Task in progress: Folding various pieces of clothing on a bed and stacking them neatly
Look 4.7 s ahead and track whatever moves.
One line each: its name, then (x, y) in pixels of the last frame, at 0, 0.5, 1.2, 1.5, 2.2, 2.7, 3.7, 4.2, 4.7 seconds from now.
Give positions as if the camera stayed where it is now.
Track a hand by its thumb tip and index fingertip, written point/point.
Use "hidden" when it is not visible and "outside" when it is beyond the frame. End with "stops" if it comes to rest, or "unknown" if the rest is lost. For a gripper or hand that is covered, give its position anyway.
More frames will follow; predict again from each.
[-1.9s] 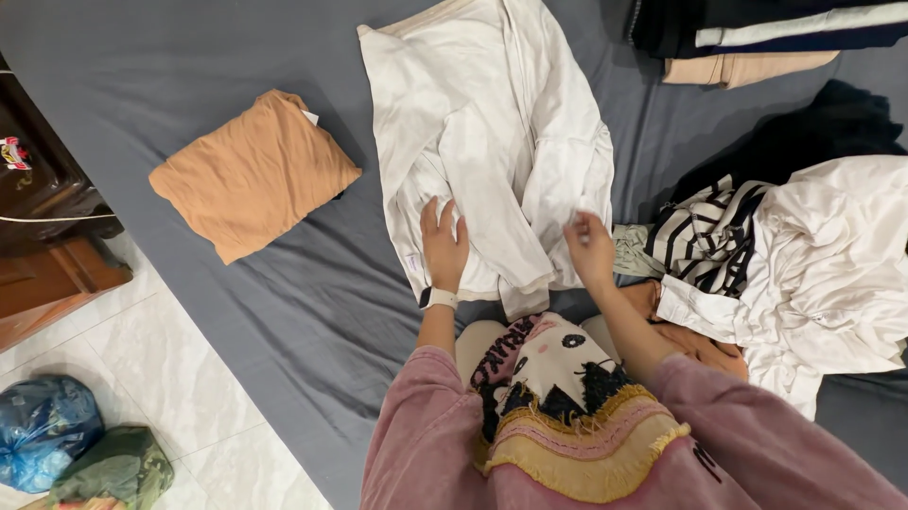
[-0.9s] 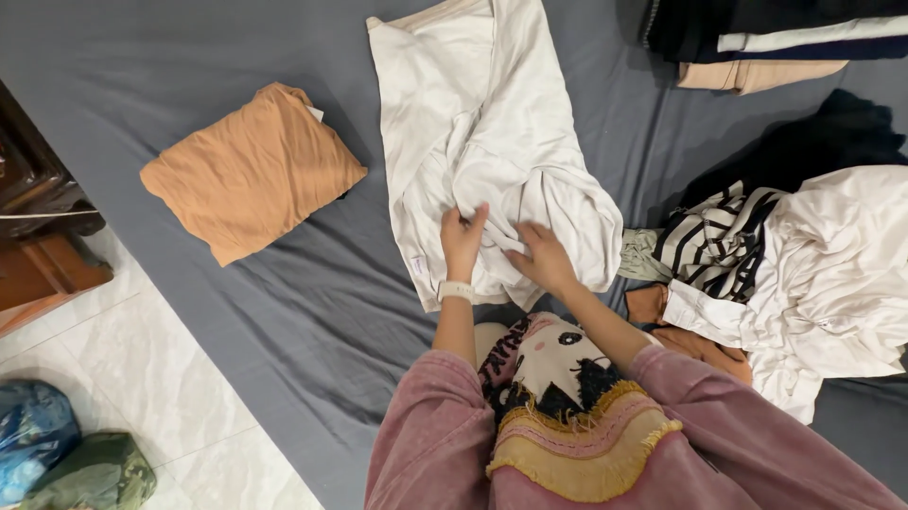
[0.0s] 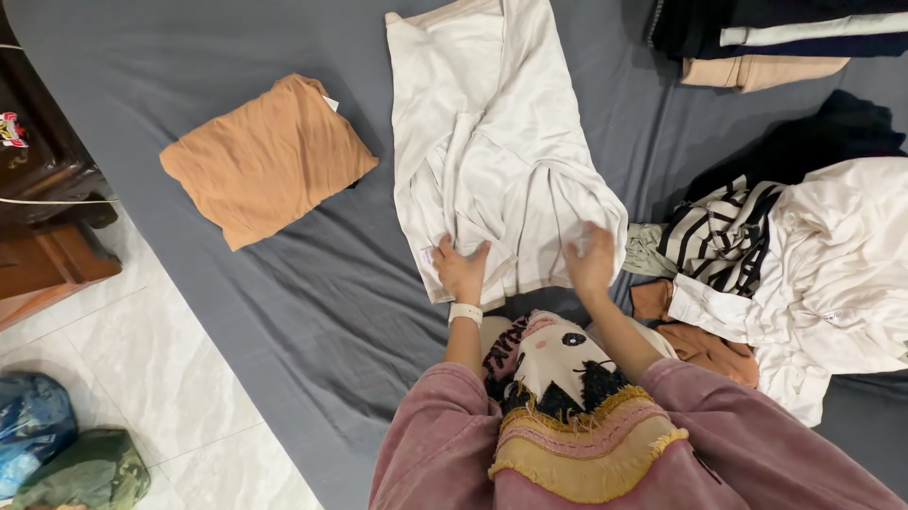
white top with beige trim: (499, 156) (494, 154) (491, 151) (486, 147) (482, 142) (485, 142) (479, 107) stops
left hand: (486, 242)/(449, 234) (484, 250)/(460, 239) (457, 266)/(432, 244) (456, 278)/(438, 247) (508, 257)/(472, 231) (487, 293)/(492, 267) (437, 150)/(426, 115) (447, 155)/(438, 121) (463, 235)/(471, 193)
right hand: (568, 245)/(586, 222) (578, 240)/(583, 217) (572, 251)/(577, 208) (589, 244)/(604, 202) (542, 271)/(550, 232) (560, 276)/(545, 256) (516, 142)/(524, 93) (514, 147)/(513, 107) (556, 211)/(536, 164)

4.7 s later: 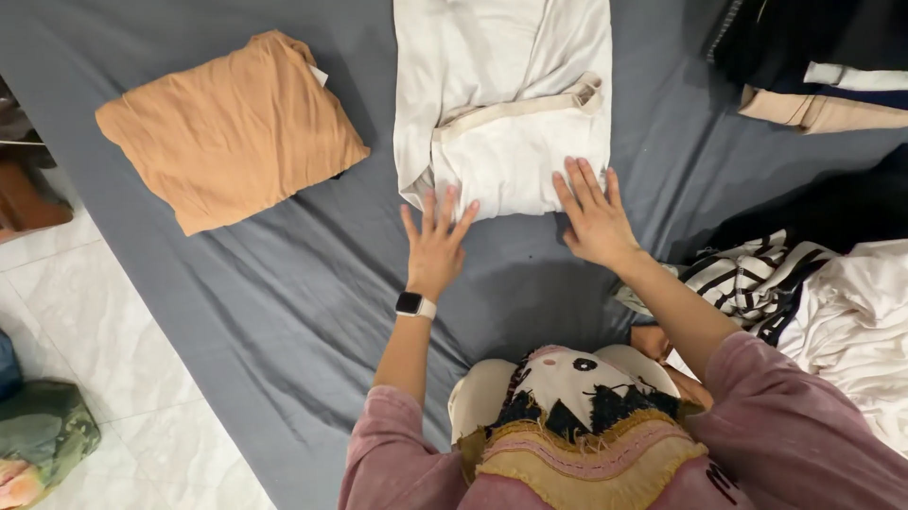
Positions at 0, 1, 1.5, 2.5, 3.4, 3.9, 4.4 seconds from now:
white top with beige trim: (504, 99) (510, 151) (522, 134) (508, 122) (374, 128) (222, 135) (231, 143)
left hand: (458, 240)/(474, 198) (452, 253)/(473, 216) (423, 125)/(411, 90) (460, 137)/(422, 100) (291, 158)/(279, 151) (157, 189)/(149, 187) (251, 143)/(175, 127)
right hand: (566, 230)/(553, 174) (594, 234)/(562, 224) (615, 99)/(608, 59) (579, 118)/(628, 75) (442, 130)/(451, 93) (286, 114)/(281, 74) (285, 171)/(257, 103)

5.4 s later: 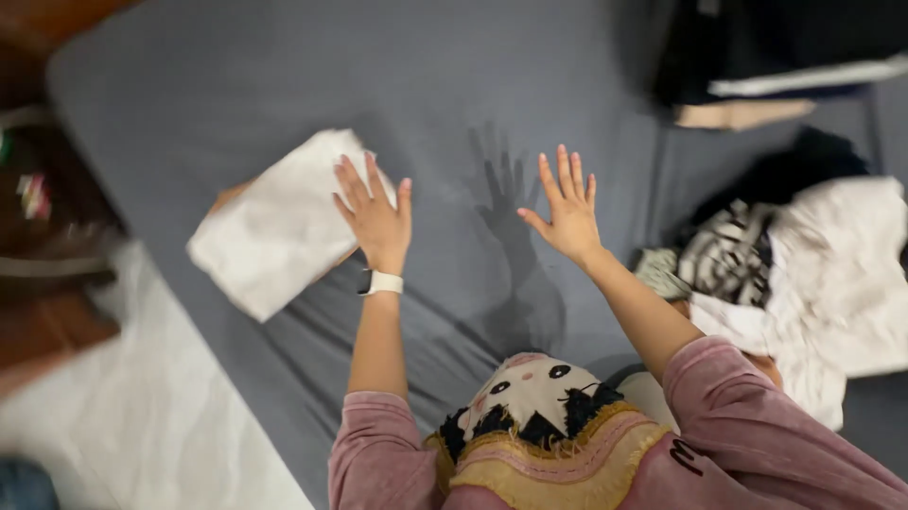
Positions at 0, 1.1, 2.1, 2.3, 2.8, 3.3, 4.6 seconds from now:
white collared shirt: (830, 283) (830, 283) (803, 288) (785, 291) (892, 318) outside outside
left hand: (407, 183)/(369, 156) (870, 320)/(899, 279) (782, 302)/(820, 255) (774, 305)/(783, 269) outside/(885, 292) outside unknown
right hand: (519, 213)/(541, 158) (840, 315)/outside (794, 308)/(827, 289) (783, 312)/(796, 296) (902, 332)/outside outside outside

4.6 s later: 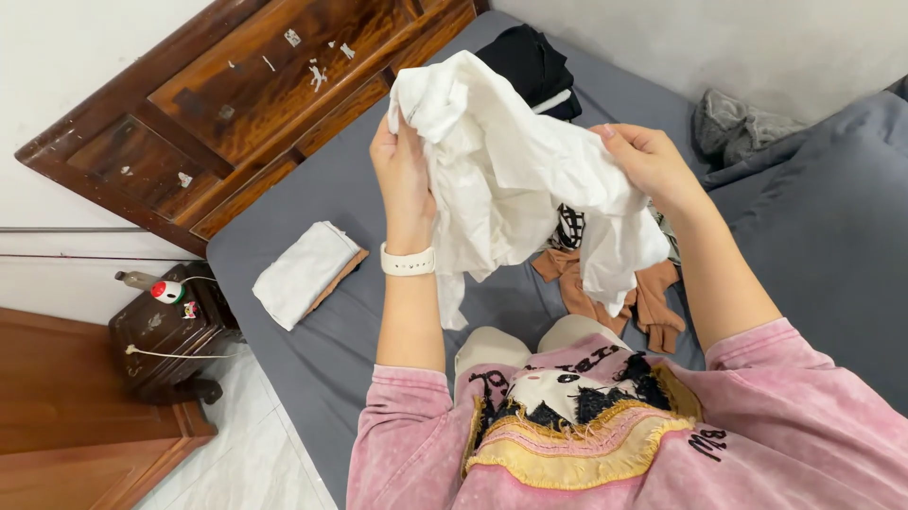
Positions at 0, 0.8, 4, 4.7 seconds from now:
white collared shirt: (511, 177) (500, 224) (497, 158) (393, 142)
left hand: (408, 104)/(421, 94) (420, 162)/(387, 82) (332, 52)/(348, 70) (233, 79)/(254, 91)
right hand: (602, 131)/(591, 133) (546, 185)/(539, 87) (515, 72)/outside (442, 53)/(454, 68)

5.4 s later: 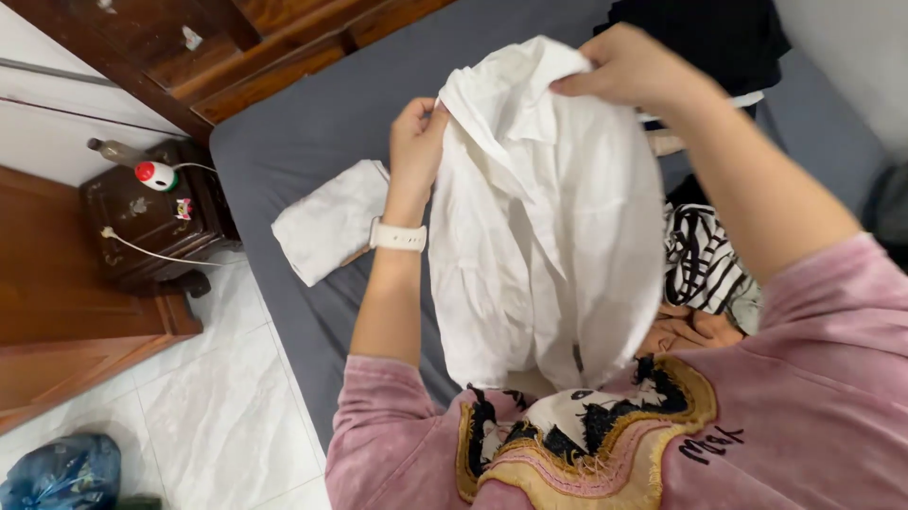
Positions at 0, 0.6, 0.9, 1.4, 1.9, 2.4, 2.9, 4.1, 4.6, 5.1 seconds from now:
white collared shirt: (542, 220) (513, 199) (509, 188) (498, 204) (495, 222) (502, 223) (503, 227) (501, 222) (502, 232) (509, 233)
left hand: (445, 102)/(450, 109) (442, 112)/(447, 110) (454, 126)/(436, 115) (446, 269)/(428, 259) (451, 327)/(432, 339) (521, 264)/(509, 256) (525, 191)/(504, 189) (531, 207)/(516, 188) (524, 212)/(507, 196) (439, 244)/(421, 234)
right hand: (555, 89)/(577, 95) (530, 92)/(540, 96) (526, 120)/(526, 104) (556, 222)/(559, 211) (561, 289)/(595, 278) (576, 279)/(577, 274) (579, 296)/(577, 300) (535, 314)/(533, 281) (534, 312)/(534, 276) (473, 373)/(468, 363)

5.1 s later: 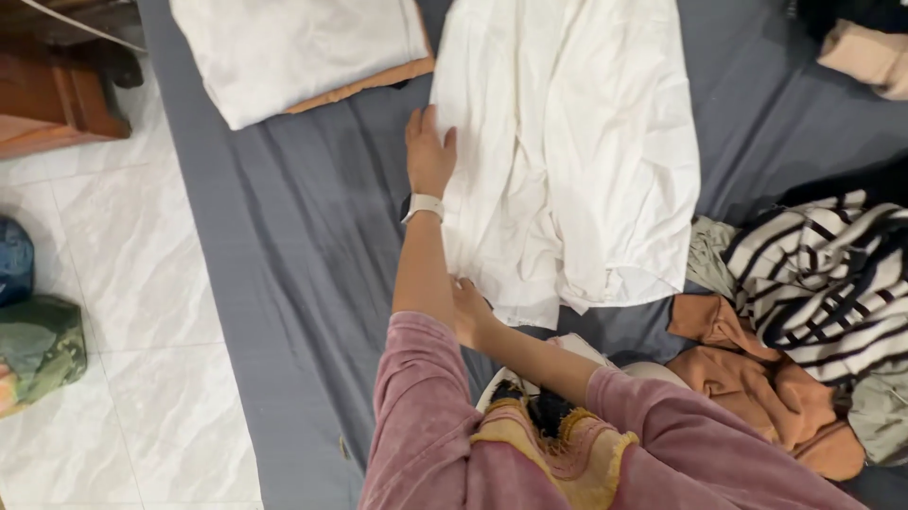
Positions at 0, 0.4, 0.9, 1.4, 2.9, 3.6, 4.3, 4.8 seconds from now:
white collared shirt: (560, 149) (569, 145) (573, 141) (576, 144) (561, 168) (594, 164) (593, 168) (599, 169)
left hand: (455, 129)/(434, 105) (465, 125)/(447, 111) (468, 101)/(463, 91) (567, 54)/(566, 36) (438, 213)/(416, 195) (598, 224)/(601, 194) (581, 238)/(584, 224) (588, 220)/(584, 174)
right hand: (444, 315)/(441, 300) (459, 304)/(453, 291) (500, 274)/(487, 259) (603, 273)/(595, 259) (487, 274)/(491, 229) (600, 217)/(595, 187) (589, 196)/(594, 192) (573, 220)/(582, 178)

